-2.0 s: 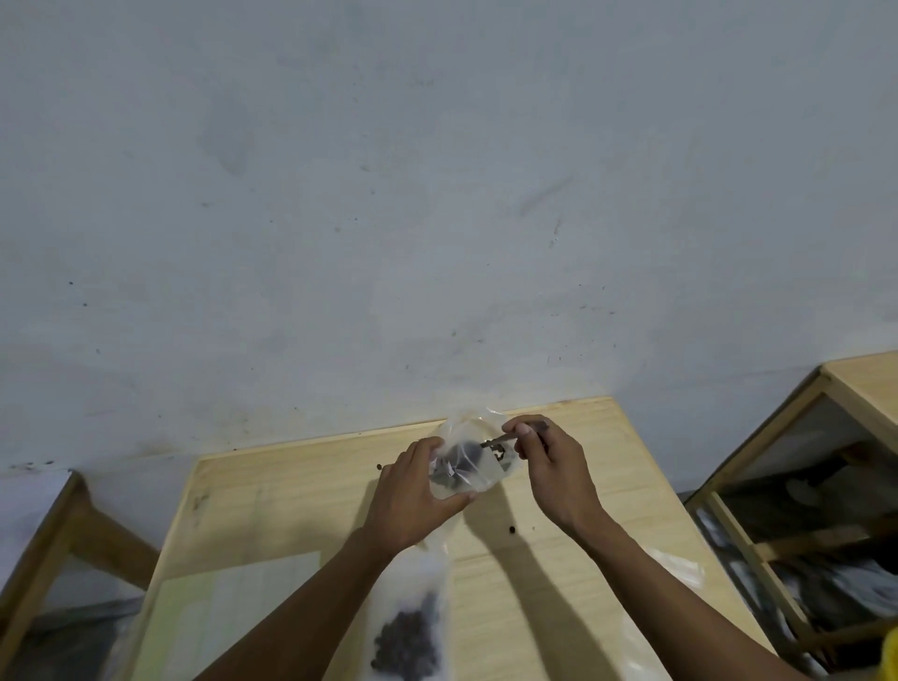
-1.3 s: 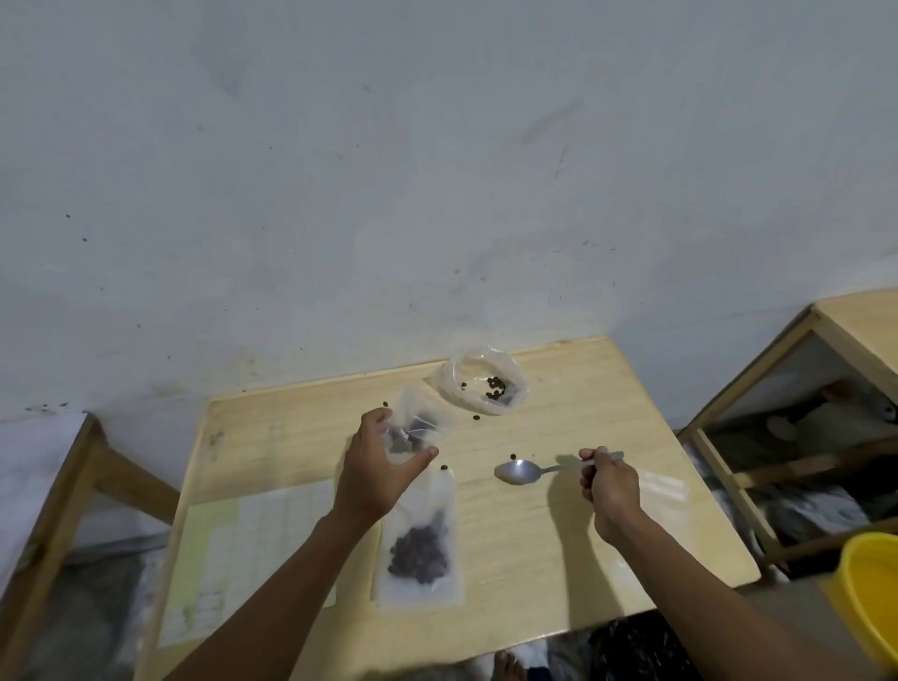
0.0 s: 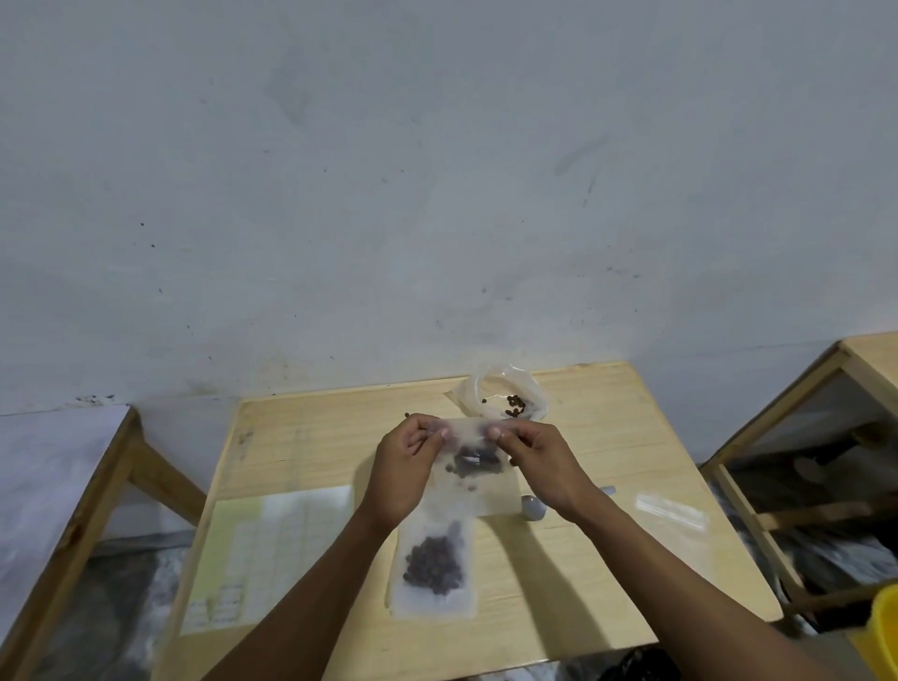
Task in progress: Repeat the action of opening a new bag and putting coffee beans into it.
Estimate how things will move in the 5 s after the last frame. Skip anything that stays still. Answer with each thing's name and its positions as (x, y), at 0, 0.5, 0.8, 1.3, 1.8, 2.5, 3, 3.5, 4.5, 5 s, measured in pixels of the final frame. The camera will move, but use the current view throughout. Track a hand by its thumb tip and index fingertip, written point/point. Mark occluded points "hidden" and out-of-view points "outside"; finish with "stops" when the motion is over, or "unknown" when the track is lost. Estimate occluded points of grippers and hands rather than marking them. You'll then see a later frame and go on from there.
clear zip bag of coffee beans: (471, 468) (457, 481) (453, 487) (441, 498) (441, 547) (434, 546) (440, 555) stops
clear zip bag: (673, 541) (673, 541) (673, 541) (673, 541) (673, 541) (673, 541) (673, 541) (674, 543) (515, 450) (494, 453)
left hand: (443, 432)/(446, 433) (446, 434)/(448, 435) (444, 439)/(442, 444) (412, 454)/(414, 461) (413, 547)/(392, 525) (415, 527)/(394, 493) (596, 540)/(600, 524) (639, 577)/(635, 556) (512, 419)/(513, 431) (498, 437)/(495, 450)
right hand: (491, 431)/(480, 435) (471, 440)/(475, 442) (462, 443)/(469, 451) (459, 449)/(463, 463) (461, 544)/(474, 524) (479, 511)/(489, 490) (661, 549)/(687, 534) (685, 551)/(694, 551) (517, 441)/(506, 439) (507, 448)/(494, 450)

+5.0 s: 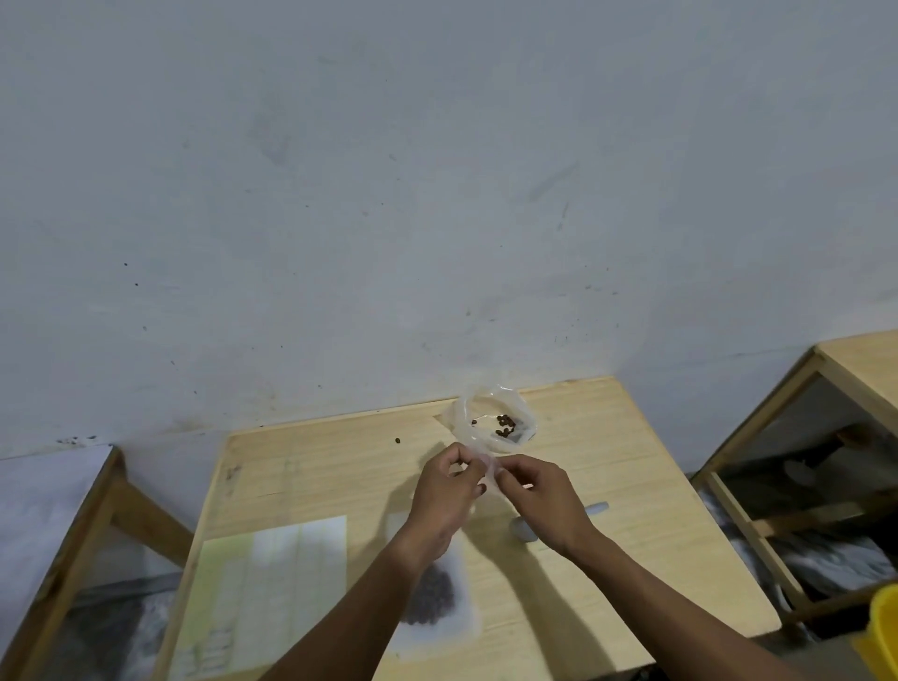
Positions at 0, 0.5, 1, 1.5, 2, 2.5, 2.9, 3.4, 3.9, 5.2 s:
metal spoon: (547, 521) (547, 521) (547, 521) (547, 521) (547, 521) (547, 521) (549, 527) (546, 415) (522, 419) (522, 443)
clear zip bag: (481, 477) (475, 469) (481, 475) (498, 466) (496, 447) (477, 454) (475, 458) (471, 438) (488, 439) (490, 450)
left hand: (487, 459)/(485, 473) (475, 485)/(468, 497) (471, 479)/(462, 445) (515, 494)/(476, 425) (499, 471)/(471, 420) (474, 479)/(450, 437) (474, 486)/(456, 438) (464, 466)/(456, 421) (474, 465)/(481, 421) (475, 483)/(480, 431)
right hand: (497, 470)/(484, 473) (518, 459)/(528, 480) (510, 449)/(512, 463) (533, 431)/(535, 443) (530, 432)/(534, 443) (560, 493)/(551, 492) (564, 521)/(561, 516) (575, 440)/(558, 428) (553, 439)/(536, 432) (569, 446)/(546, 447)

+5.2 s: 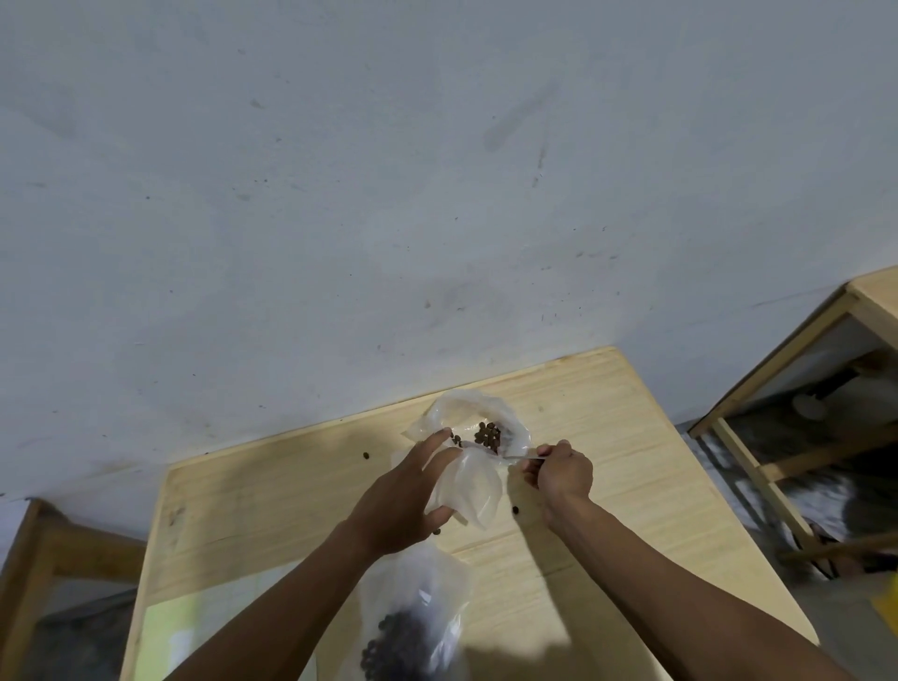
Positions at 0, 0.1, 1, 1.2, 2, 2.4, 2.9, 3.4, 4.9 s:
metal spoon: (508, 458) (511, 449) (529, 435) (526, 423) (550, 408) (535, 409) (543, 404) (525, 398) (525, 422)
clear zip bag: (466, 487) (467, 490) (481, 503) (484, 493) (469, 447) (465, 448) (459, 440) (458, 439) (467, 470)
open plastic bag with rolled rim: (474, 424) (474, 424) (495, 426) (493, 419) (501, 416) (501, 416) (501, 416) (501, 416) (488, 410)
left hand: (456, 512)/(457, 446) (457, 516)/(459, 450) (473, 523)/(474, 459) (480, 515)/(475, 450) (477, 472)/(452, 419) (472, 466)/(446, 416) (462, 460)/(434, 410) (466, 453)/(436, 408) (472, 497)/(464, 432)
right hand: (565, 450)/(538, 455) (572, 443)/(544, 449) (571, 445)/(561, 431) (570, 434)/(558, 425) (617, 383)/(579, 400) (587, 380)/(555, 399) (602, 384)/(568, 397) (572, 376)/(544, 393) (551, 436)/(548, 423)

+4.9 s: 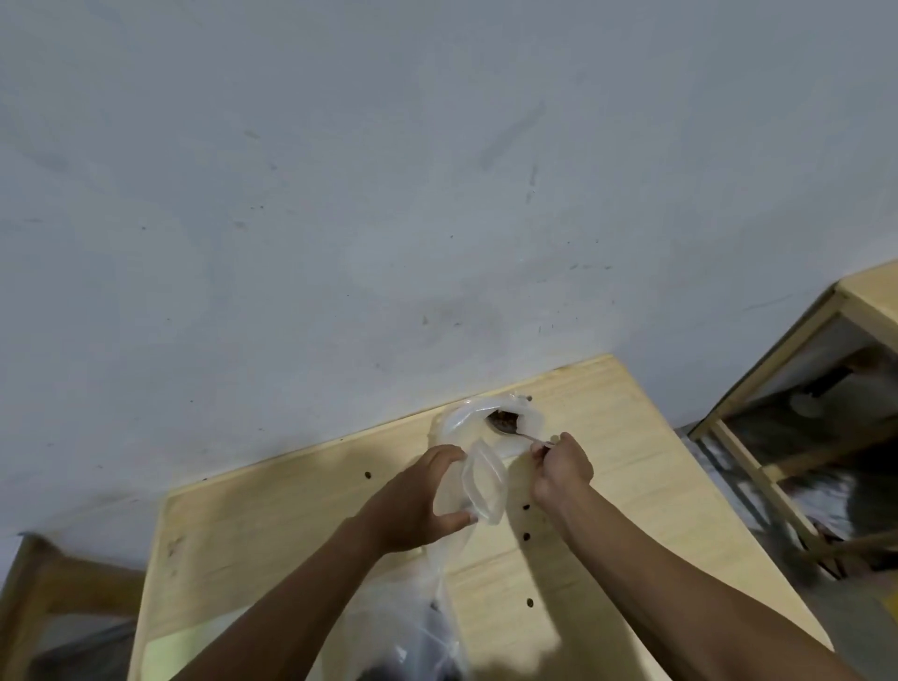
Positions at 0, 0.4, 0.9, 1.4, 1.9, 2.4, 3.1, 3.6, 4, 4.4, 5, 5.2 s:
metal spoon: (528, 435) (532, 426) (531, 431) (551, 431) (551, 428) (535, 446) (531, 421) (567, 430) (559, 425) (566, 429) (514, 429) (521, 421)
clear zip bag: (471, 486) (483, 485) (468, 466) (468, 461) (468, 463) (480, 470) (482, 460) (485, 457) (478, 459) (465, 466) (481, 477) (475, 478)
open plastic bag with rolled rim: (490, 424) (496, 418) (493, 427) (493, 427) (493, 427) (493, 427) (495, 406) stops
left hand: (477, 513)/(467, 448) (485, 512)/(473, 446) (475, 489)/(453, 434) (475, 480)/(449, 431) (476, 480)/(451, 434) (475, 490)/(472, 431) (482, 485)/(469, 427) (487, 478)/(470, 426) (487, 475)/(466, 427) (472, 490)/(449, 446) (480, 498)/(476, 441) (478, 502)/(471, 442)
right hand: (554, 447)/(550, 435) (568, 434)/(562, 421) (577, 433)/(563, 418) (611, 418)/(586, 408) (598, 412)/(579, 398) (565, 438)/(555, 429) (563, 425)/(555, 413) (625, 418)/(599, 411) (606, 400)/(577, 394) (615, 408)/(597, 400) (546, 425)/(537, 422) (554, 430)/(549, 418)

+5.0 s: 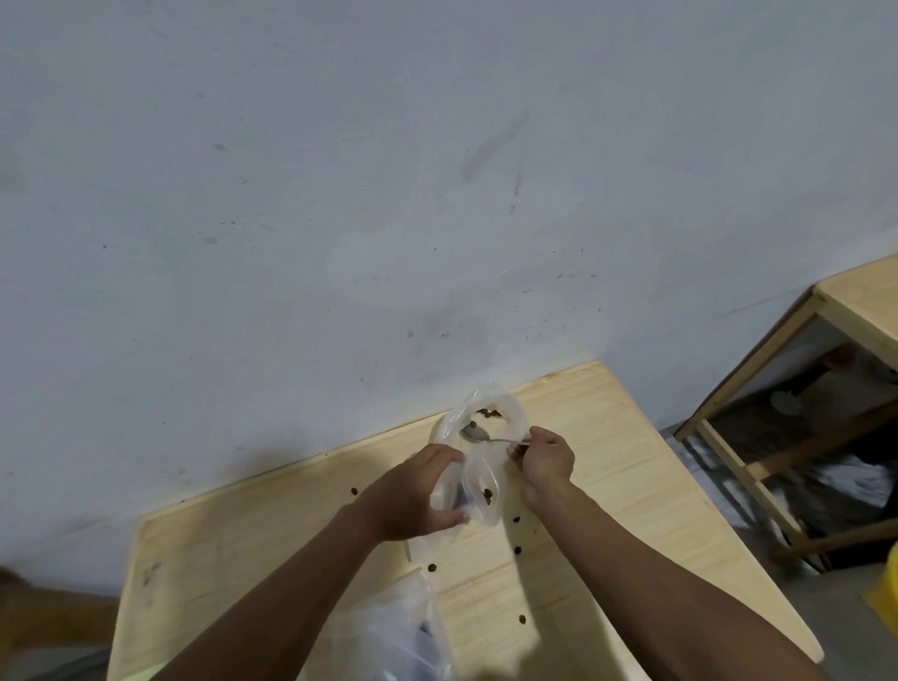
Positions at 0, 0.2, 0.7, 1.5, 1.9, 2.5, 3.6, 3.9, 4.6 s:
metal spoon: (502, 441) (509, 430) (513, 433) (540, 470) (553, 519) (585, 603) outside stops
clear zip bag: (470, 491) (464, 493) (463, 478) (462, 475) (448, 490) (409, 539) (401, 640) (396, 640) (372, 655)
left hand: (469, 514)/(464, 455) (467, 519)/(459, 456) (469, 500)/(454, 445) (474, 489)/(449, 439) (464, 508)/(430, 455) (433, 564)/(382, 509) (372, 562)/(369, 559) (368, 574)/(372, 576) (341, 590)/(347, 592)
right hand: (534, 436)/(525, 432) (542, 440)/(537, 428) (548, 433)/(539, 424) (593, 416)/(568, 413) (597, 417)/(585, 418) (622, 515)/(616, 526) (425, 559)/(434, 578) (400, 577)/(410, 581) (365, 592)/(373, 589)

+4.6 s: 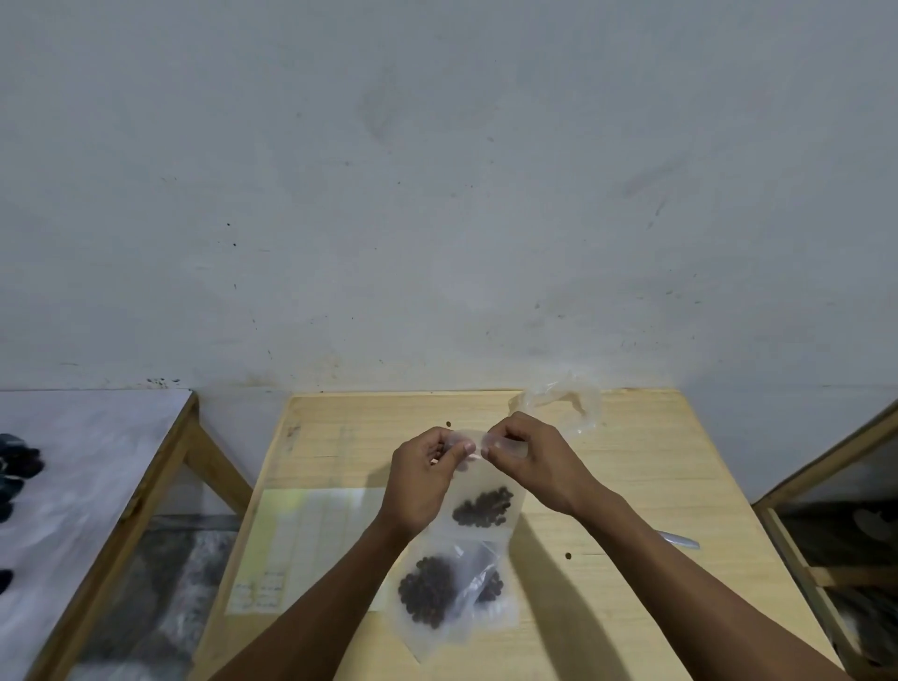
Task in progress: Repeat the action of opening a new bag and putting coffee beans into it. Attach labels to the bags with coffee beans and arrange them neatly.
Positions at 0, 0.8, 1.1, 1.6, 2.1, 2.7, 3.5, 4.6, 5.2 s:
clear zip bag: (478, 491) (468, 493) (463, 491) (458, 494) (370, 545) (121, 680) (172, 618) (306, 521) (314, 512)
small white sticker label: hidden hidden hidden hidden hidden (259, 576) (239, 524) (301, 487) (314, 488)
left hand: (468, 442)/(469, 447) (448, 441)/(448, 447) (443, 444)/(443, 450) (421, 449)/(425, 457) (337, 511)/(341, 517) (53, 664)/(77, 661) (123, 583)/(142, 584) (291, 479)/(294, 471) (297, 485)/(292, 472)
right hand: (484, 448)/(489, 449) (475, 450)/(482, 445) (487, 443)/(490, 458) (478, 429)/(481, 450) (378, 469)/(389, 497) (261, 580)/(263, 590) (253, 519)/(247, 524) (310, 483)/(305, 481) (324, 483)/(325, 474)

